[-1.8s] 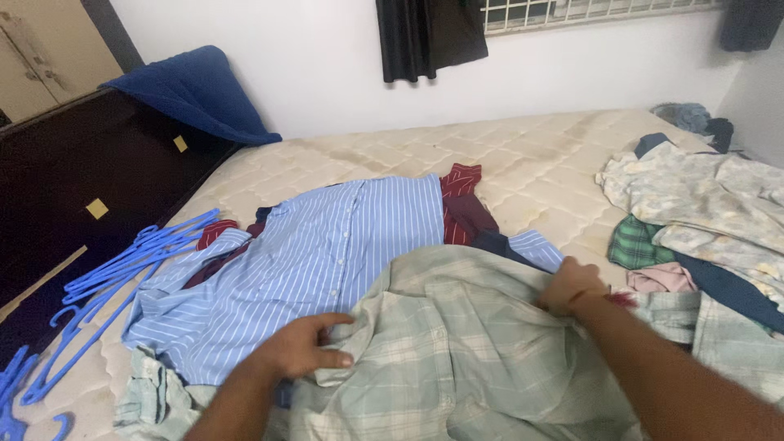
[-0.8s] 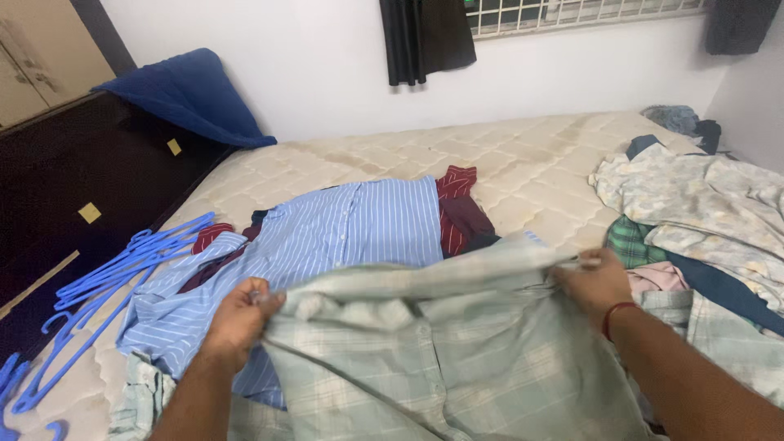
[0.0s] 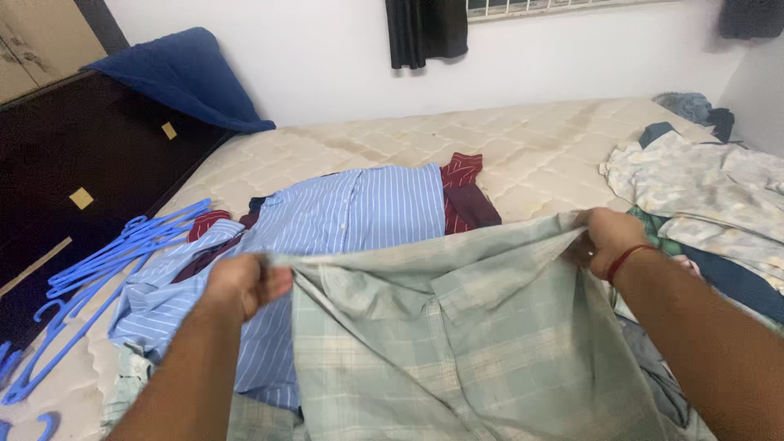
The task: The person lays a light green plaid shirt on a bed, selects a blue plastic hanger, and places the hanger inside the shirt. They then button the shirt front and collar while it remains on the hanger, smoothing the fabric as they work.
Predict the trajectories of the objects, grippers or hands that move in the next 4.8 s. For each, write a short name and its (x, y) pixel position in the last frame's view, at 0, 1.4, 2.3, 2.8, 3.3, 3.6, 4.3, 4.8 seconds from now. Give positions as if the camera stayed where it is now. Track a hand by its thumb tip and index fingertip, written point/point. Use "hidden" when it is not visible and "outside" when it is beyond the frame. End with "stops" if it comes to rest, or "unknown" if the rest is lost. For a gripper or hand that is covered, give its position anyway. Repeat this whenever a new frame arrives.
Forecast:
light green plaid shirt: (447, 343) (465, 383) (462, 400) (485, 412) (489, 430) (490, 428) (483, 410) (485, 427)
left hand: (262, 260)/(272, 258) (286, 343)/(271, 351) (297, 382)/(280, 387) outside outside outside outside outside
right hand: (579, 218)/(578, 214) (651, 326)/(661, 326) (614, 414)/(617, 378) outside outside outside outside outside

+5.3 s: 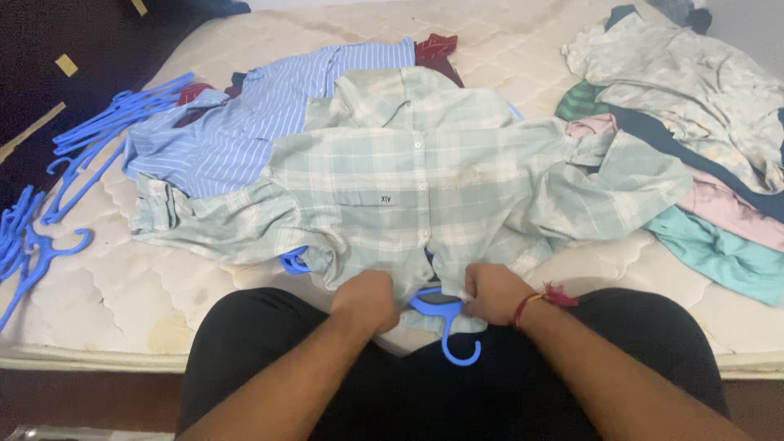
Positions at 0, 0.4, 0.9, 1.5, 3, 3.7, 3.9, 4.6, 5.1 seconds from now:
blue plastic hanger: (441, 306) (442, 293) (439, 309) (435, 314) (426, 298) stops
left hand: (390, 314)/(383, 301) (408, 277)/(380, 259) (425, 317)/(432, 300) (406, 321)/(400, 305) (420, 287)/(417, 283) (417, 269)/(406, 272) (419, 273)/(415, 274) (421, 296)/(421, 292) (414, 287)/(423, 278)
right hand: (466, 310)/(476, 296) (475, 257)/(477, 244) (439, 308)/(438, 288) (448, 313)/(446, 284) (437, 289)/(441, 281) (436, 277)/(436, 276) (432, 281)/(434, 279) (442, 291)/(441, 288) (453, 314)/(449, 292)

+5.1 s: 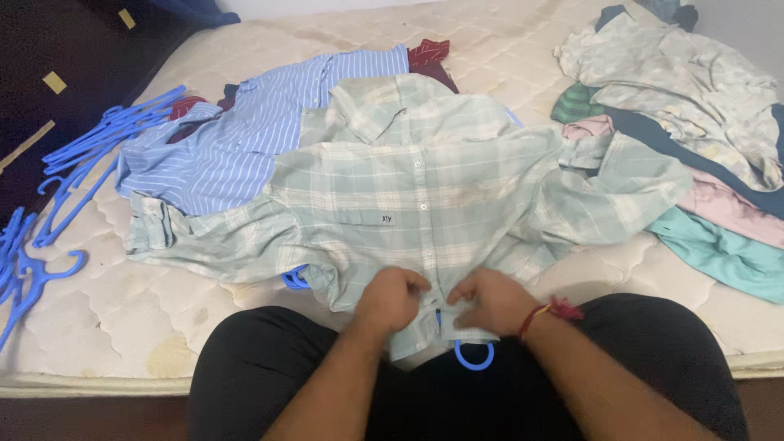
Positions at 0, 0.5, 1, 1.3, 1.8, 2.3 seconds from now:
light green plaid shirt: (416, 208) (420, 210) (421, 220) (420, 221) (422, 219) (421, 185)
blue plastic hanger: (442, 321) (442, 321) (442, 321) (447, 333) (467, 334) (474, 229)
left hand: (419, 299)/(428, 289) (412, 289)/(399, 277) (380, 312)/(387, 298) (386, 307)/(396, 302) (392, 312)/(400, 311) (380, 261)/(393, 241)
right hand: (460, 326)/(455, 303) (480, 272)/(485, 264) (512, 301)/(500, 284) (499, 330)/(477, 284) (493, 335)/(472, 293) (491, 250)/(484, 230)

